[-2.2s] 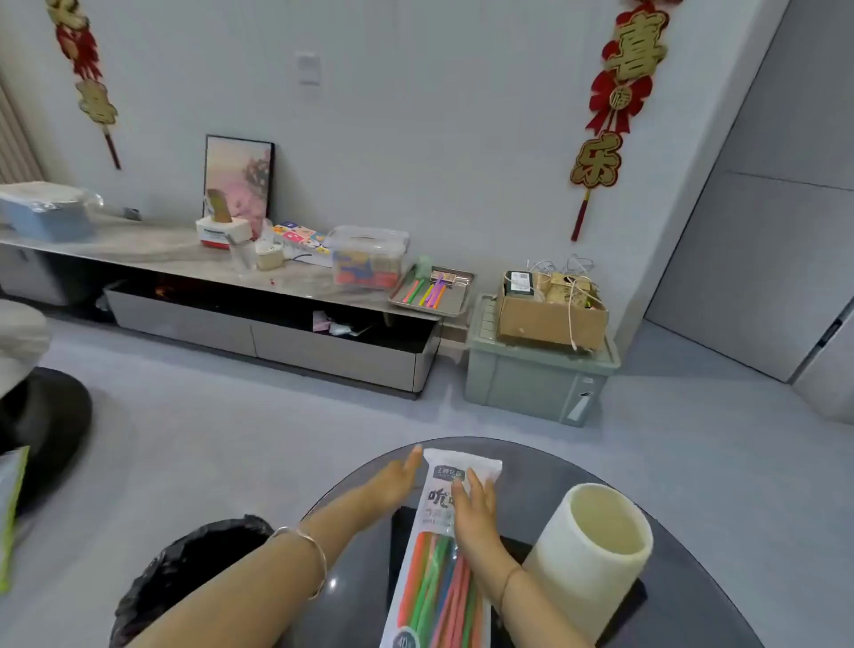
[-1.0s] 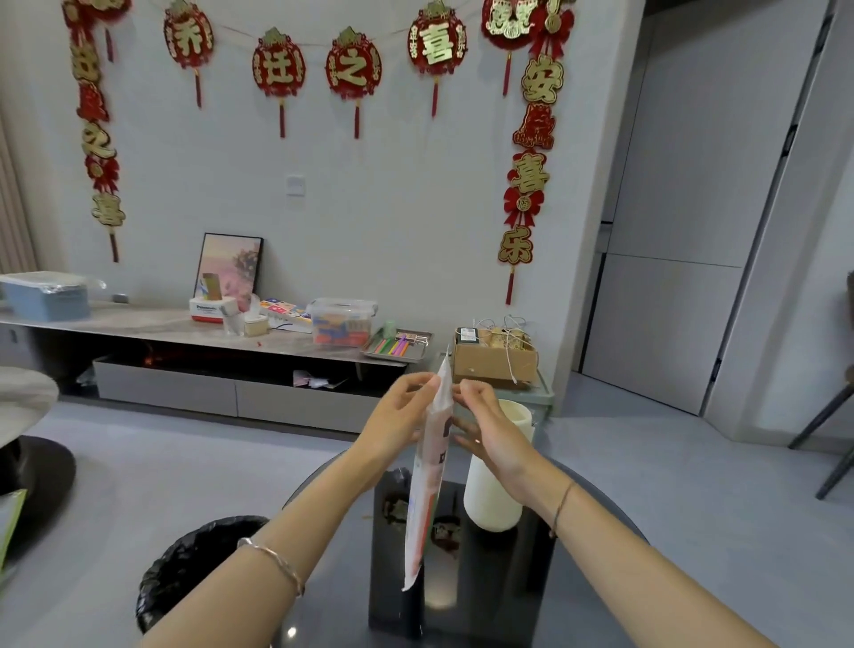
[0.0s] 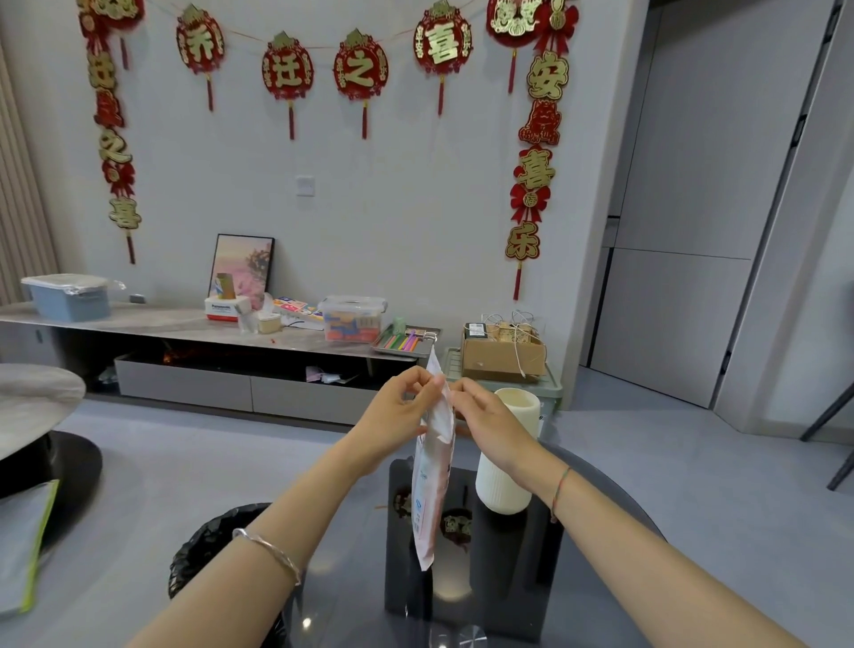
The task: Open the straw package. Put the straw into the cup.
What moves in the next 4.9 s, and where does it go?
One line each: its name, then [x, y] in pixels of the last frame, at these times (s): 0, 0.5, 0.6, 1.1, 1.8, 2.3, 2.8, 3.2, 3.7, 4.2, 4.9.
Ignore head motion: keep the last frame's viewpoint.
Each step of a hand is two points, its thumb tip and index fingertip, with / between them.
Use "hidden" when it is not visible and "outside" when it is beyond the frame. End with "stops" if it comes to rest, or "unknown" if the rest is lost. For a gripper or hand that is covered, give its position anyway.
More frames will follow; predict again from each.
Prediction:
white plastic straw package: [432, 465] [435, 470] [437, 467] [451, 448] [434, 403] [398, 393] [419, 377] [409, 394] [400, 450] [388, 457] [399, 458]
left hand: [445, 374]/[444, 398] [445, 385]/[448, 401] [441, 386]/[444, 402] [420, 382]/[415, 396] [393, 379]/[464, 401] [446, 392]/[433, 389] [495, 417]/[442, 390] [477, 430]/[450, 417] [454, 439]/[434, 442] [443, 435]/[434, 442] [453, 438]/[443, 446]
right hand: [445, 390]/[438, 406] [450, 393]/[429, 398] [452, 394]/[432, 393] [475, 367]/[481, 392] [463, 367]/[464, 369] [515, 406]/[504, 397] [499, 428]/[483, 421] [493, 446]/[487, 439] [502, 432]/[504, 442] [534, 416]/[537, 428] [529, 415]/[531, 427]

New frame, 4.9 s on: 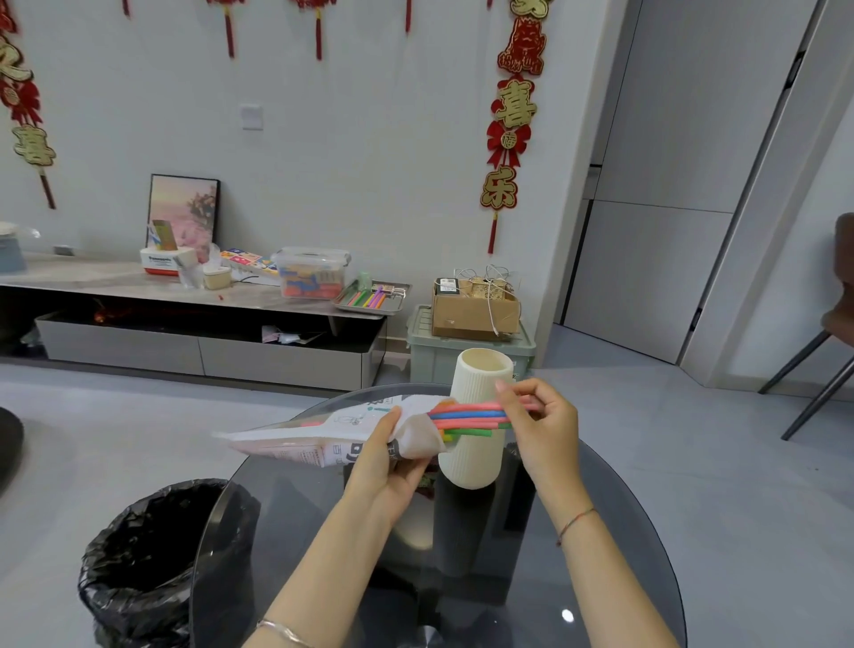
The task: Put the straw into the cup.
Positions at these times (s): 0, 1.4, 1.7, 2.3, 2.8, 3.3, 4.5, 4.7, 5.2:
white plastic straw package: [340, 436] [355, 412] [349, 388] [336, 388] [338, 389] [339, 389] [273, 343] [285, 367] [325, 375]
bunch of mostly pink and blue straws: [470, 417] [552, 242] [607, 118] [590, 153] [518, 294] [505, 331] stops
bunch of green and orange straws: hidden hidden hidden hidden hidden hidden [410, 353] [422, 329] [471, 314]
left hand: [406, 410]/[398, 418] [424, 343]/[446, 366] [409, 334]/[420, 354] [387, 354]/[390, 368] [390, 355]/[388, 370] [395, 357]/[389, 371] [357, 332]/[350, 339] [350, 336]/[351, 337] [393, 343]/[393, 342]
right hand: [499, 381]/[502, 396] [530, 233]/[523, 277] [595, 110]/[601, 158] [569, 148]/[581, 183] [494, 306]/[482, 327] [490, 312]/[501, 294] [421, 323]/[420, 338] [464, 291]/[467, 314] [460, 293]/[435, 313]

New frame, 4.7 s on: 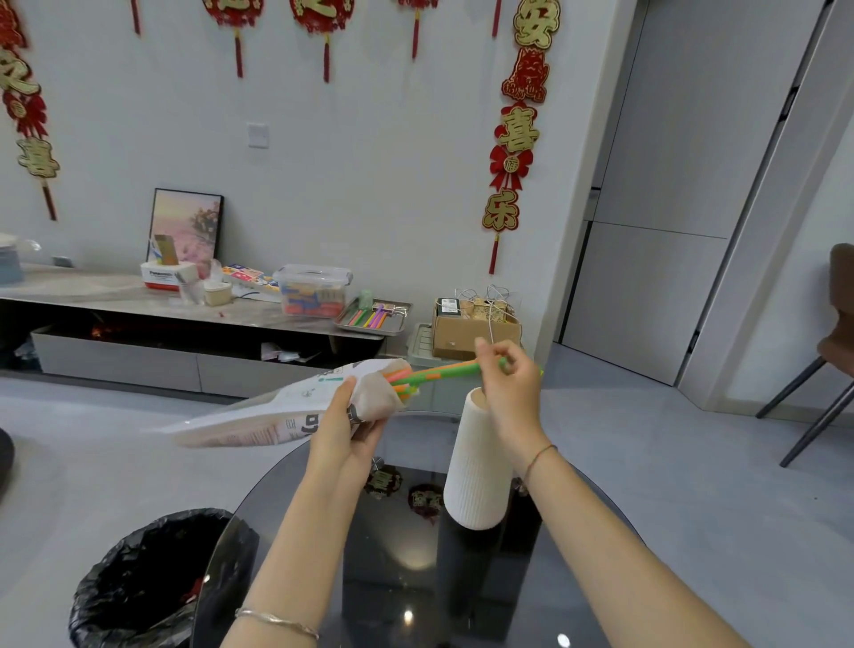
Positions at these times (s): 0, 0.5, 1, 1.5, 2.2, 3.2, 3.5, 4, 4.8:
white plastic straw package: [294, 410] [335, 420] [325, 427] [323, 428] [321, 424] [302, 318] [283, 359] [292, 420] [310, 429]
bunch of green and orange straws: [434, 375] [484, 363] [574, 277] [596, 238] [518, 347] [494, 385] [494, 385] hidden hidden
bunch of orange, pink and green straws: hidden hidden hidden hidden hidden hidden hidden [436, 374] [480, 359]
left hand: [361, 379]/[361, 378] [404, 388]/[403, 384] [399, 394]/[395, 391] [394, 398]/[379, 402] [392, 395]/[376, 401] [406, 371]/[375, 351] [383, 372]/[356, 368] [368, 388]/[363, 389] [387, 391]/[378, 392]
right hand: [476, 337]/[479, 361] [473, 339]/[448, 360] [606, 221]/[591, 251] [616, 182]/[598, 222] [504, 308]/[502, 329] [450, 385]/[431, 378] [442, 374]/[432, 387] [482, 330]/[476, 348] [498, 312]/[485, 323]

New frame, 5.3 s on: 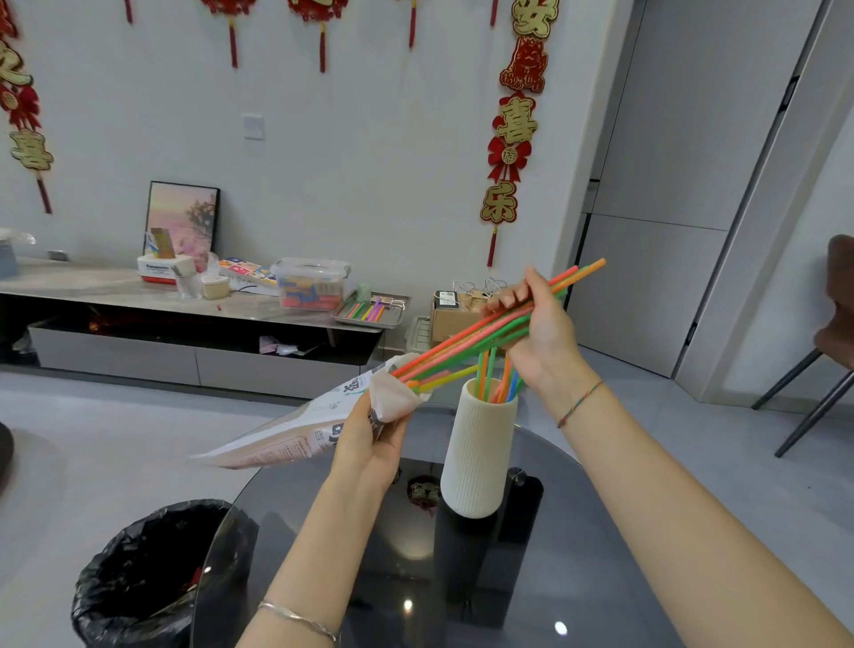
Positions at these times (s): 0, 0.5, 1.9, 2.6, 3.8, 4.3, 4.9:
white plastic straw package: [314, 424] [330, 427] [302, 420] [296, 418] [265, 406] [297, 413] [303, 420]
bunch of orange, pink and green straws: [494, 326] [518, 297] [520, 323] [488, 378] hidden hidden hidden
bunch of orange, pink and blue straws: hidden hidden hidden hidden [408, 387] [458, 362] [515, 306]
left hand: [390, 384]/[389, 384] [401, 388]/[400, 388] [377, 395]/[368, 396] [368, 390]/[356, 393] [346, 383]/[344, 382] [379, 386]/[378, 379] [378, 388]/[373, 384]
right hand: [520, 267]/[522, 300] [513, 244]/[531, 288] [498, 280]/[508, 307] [487, 296]/[470, 299] [435, 346]/[436, 374] [438, 332]/[423, 337] [523, 255]/[528, 290]

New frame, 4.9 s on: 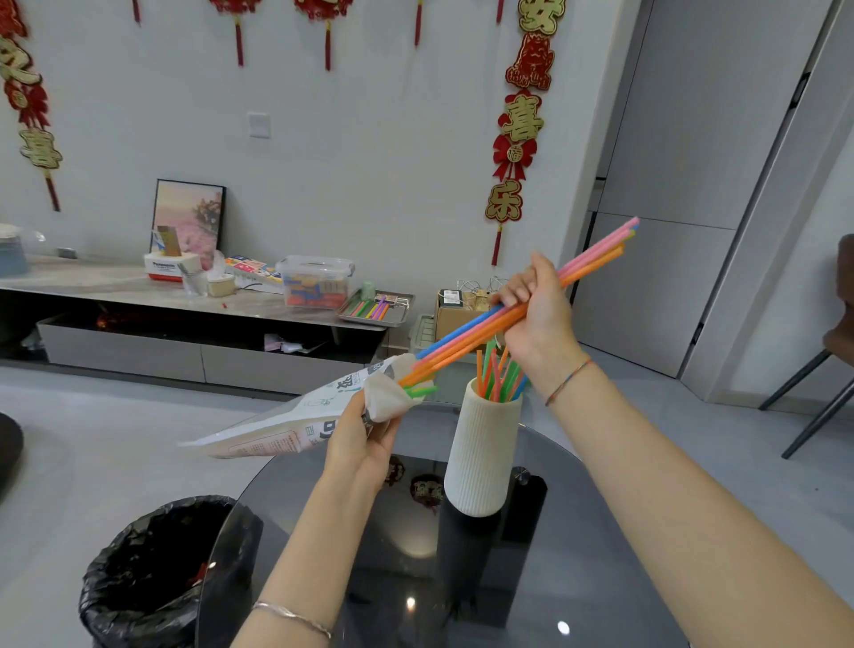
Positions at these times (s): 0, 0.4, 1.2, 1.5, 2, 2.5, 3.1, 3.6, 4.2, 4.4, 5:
white plastic straw package: [307, 417] [306, 409] [309, 403] [306, 400] [314, 321] [262, 363] [298, 418] stops
bunch of orange, pink and blue straws: [520, 305] [554, 268] [489, 372] [489, 372] hidden hidden hidden hidden hidden hidden hidden
bunch of green and yellow-orange straws: hidden hidden hidden hidden hidden [421, 398] [465, 377] [556, 304] [538, 302] [533, 309] [500, 368]
left hand: [382, 386]/[378, 382] [373, 387]/[364, 385] [375, 384]/[360, 383] [379, 382]/[379, 381] [395, 370]/[376, 354] [365, 370]/[344, 368] [389, 389]/[377, 387] [380, 391]/[368, 387] [373, 391]/[356, 388] stops
right hand: [529, 253]/[533, 289] [540, 223]/[555, 256] [504, 293]/[495, 303] [492, 295]/[471, 293] [421, 388]/[401, 386] [438, 376]/[434, 397] [446, 347]/[438, 358] [565, 253]/[577, 285] [532, 257]/[535, 291] [522, 263]/[522, 300] [488, 298]/[479, 285]

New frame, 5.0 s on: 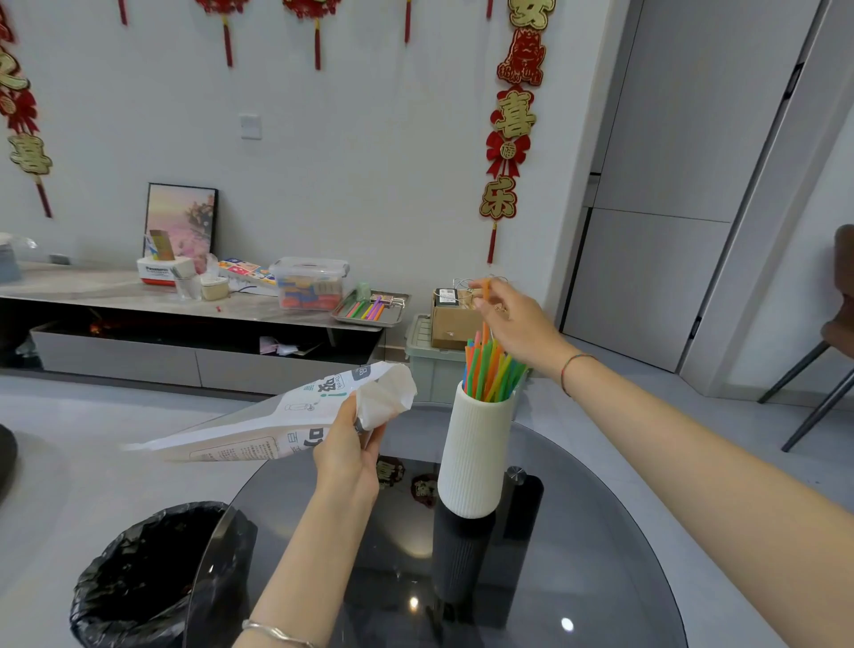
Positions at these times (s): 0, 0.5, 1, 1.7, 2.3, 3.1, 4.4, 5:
white plastic straw package: [280, 424] [280, 424] [283, 412] [326, 305] [222, 385] [303, 415] [291, 409] [293, 410]
few yellow, green and pink straws: hidden hidden hidden hidden [410, 391] [492, 342] [494, 331] [486, 368]
left hand: [364, 395]/[346, 395] [363, 397]/[350, 396] [366, 393]/[358, 392] [377, 372]/[349, 348] [302, 377]/[300, 380] [380, 397]/[379, 390] [354, 395]/[352, 393] [357, 397]/[356, 395]
right hand: [477, 297]/[469, 283] [472, 325]/[465, 340] [465, 328]/[464, 298] [383, 411]/[373, 410] [442, 365]/[445, 377] [512, 290]/[503, 323] [477, 299]/[479, 293] [473, 339]/[470, 326]

